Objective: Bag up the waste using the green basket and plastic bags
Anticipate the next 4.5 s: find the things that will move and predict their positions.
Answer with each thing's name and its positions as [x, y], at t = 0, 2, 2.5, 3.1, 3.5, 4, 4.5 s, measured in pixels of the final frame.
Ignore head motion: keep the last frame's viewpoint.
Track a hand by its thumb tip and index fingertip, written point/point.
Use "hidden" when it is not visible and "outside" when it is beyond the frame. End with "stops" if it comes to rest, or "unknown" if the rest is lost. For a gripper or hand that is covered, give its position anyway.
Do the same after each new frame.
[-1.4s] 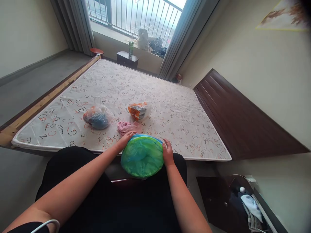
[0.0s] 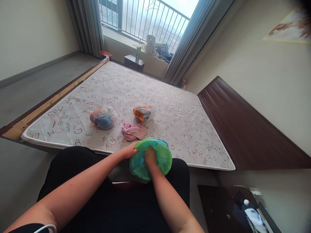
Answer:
left hand: [138, 151]/[145, 143] [137, 153]/[142, 148] [137, 152]/[142, 151] [137, 153]/[141, 150] [136, 153]/[141, 150] [136, 154]/[140, 153] [140, 153]/[141, 153]

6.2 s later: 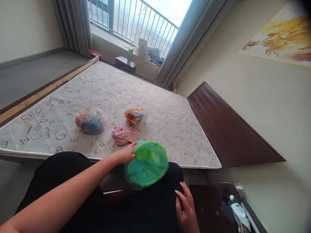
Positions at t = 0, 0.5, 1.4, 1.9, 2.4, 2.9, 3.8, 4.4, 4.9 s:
green plastic basket: [147, 164] [142, 166] [138, 168] stops
blue drawstring trash bag: [146, 166] [142, 168] [138, 169] stops
left hand: [134, 156]/[141, 145] [133, 162]/[143, 148] [123, 164]/[133, 149] [125, 164]/[134, 149] stops
right hand: [179, 200]/[175, 192] [174, 204]/[169, 197] [173, 199]/[168, 197] [173, 199]/[168, 197] [173, 199]/[169, 197] [173, 197]/[168, 195] [172, 194]/[169, 192] [172, 193]/[168, 192] [172, 191]/[169, 191]

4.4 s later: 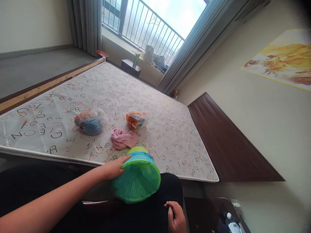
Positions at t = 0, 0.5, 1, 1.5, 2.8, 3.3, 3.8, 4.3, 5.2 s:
green plastic basket: [137, 175] [137, 175] [137, 176] [137, 176] [142, 172] [142, 154] [144, 152] stops
blue drawstring trash bag: [137, 177] [137, 177] [137, 177] [137, 177] [141, 173] [141, 156] [143, 154] stops
left hand: [123, 171]/[132, 155] [123, 171]/[132, 156] [124, 170]/[132, 156] [124, 170]/[132, 156] [133, 158]/[139, 148] [131, 150]/[135, 149] unknown
right hand: [171, 207]/[166, 206] [171, 206]/[166, 205] [170, 204]/[166, 204] [170, 203]/[166, 203] [169, 203]/[166, 204] [172, 206]/[168, 207] [167, 203]/[164, 203] [166, 198]/[164, 198] [166, 197]/[164, 198]

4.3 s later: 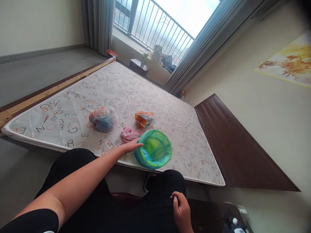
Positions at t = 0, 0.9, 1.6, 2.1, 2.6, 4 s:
left hand: [143, 145]/[145, 143] [140, 145]/[143, 135] [145, 143]/[145, 137] [145, 144]/[146, 139] stops

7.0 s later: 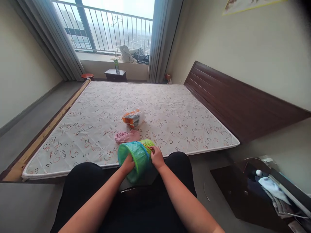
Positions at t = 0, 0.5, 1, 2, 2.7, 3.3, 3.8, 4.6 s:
green plastic basket: [137, 160] [141, 150] [150, 151] [145, 162] [139, 157] [151, 146] stops
blue drawstring trash bag: [134, 160] [141, 149] [151, 150] [148, 161] [140, 157] [153, 150] [153, 142] [157, 155]
clear bag of blue and orange waste: [90, 136] [90, 136] [152, 149] [148, 159] [144, 152] [151, 148] hidden hidden
left hand: [138, 158]/[140, 151] [146, 154]/[151, 150] [135, 148]/[136, 148] [132, 146]/[132, 147] [136, 147]/[137, 149] [147, 150]/[148, 141] [128, 108]/[130, 112] unknown
right hand: [152, 151]/[150, 148] [148, 153]/[151, 151] [165, 148]/[165, 150] [161, 151]/[162, 151] [156, 148]/[155, 150] [163, 142]/[160, 143] [165, 116]/[164, 109] [160, 98]/[164, 111]

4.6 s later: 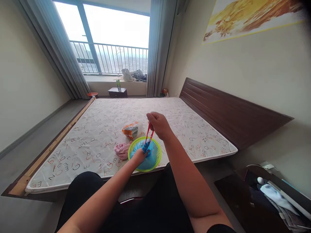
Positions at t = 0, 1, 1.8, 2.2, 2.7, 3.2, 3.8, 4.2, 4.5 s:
right hand: [147, 112]/[152, 121] [171, 128]/[168, 121] [165, 159]/[165, 161] [163, 144]/[161, 147] [158, 137]/[157, 145] [157, 137]/[159, 145] [160, 144]/[157, 156] [149, 153]/[148, 159] [147, 152]/[146, 150]

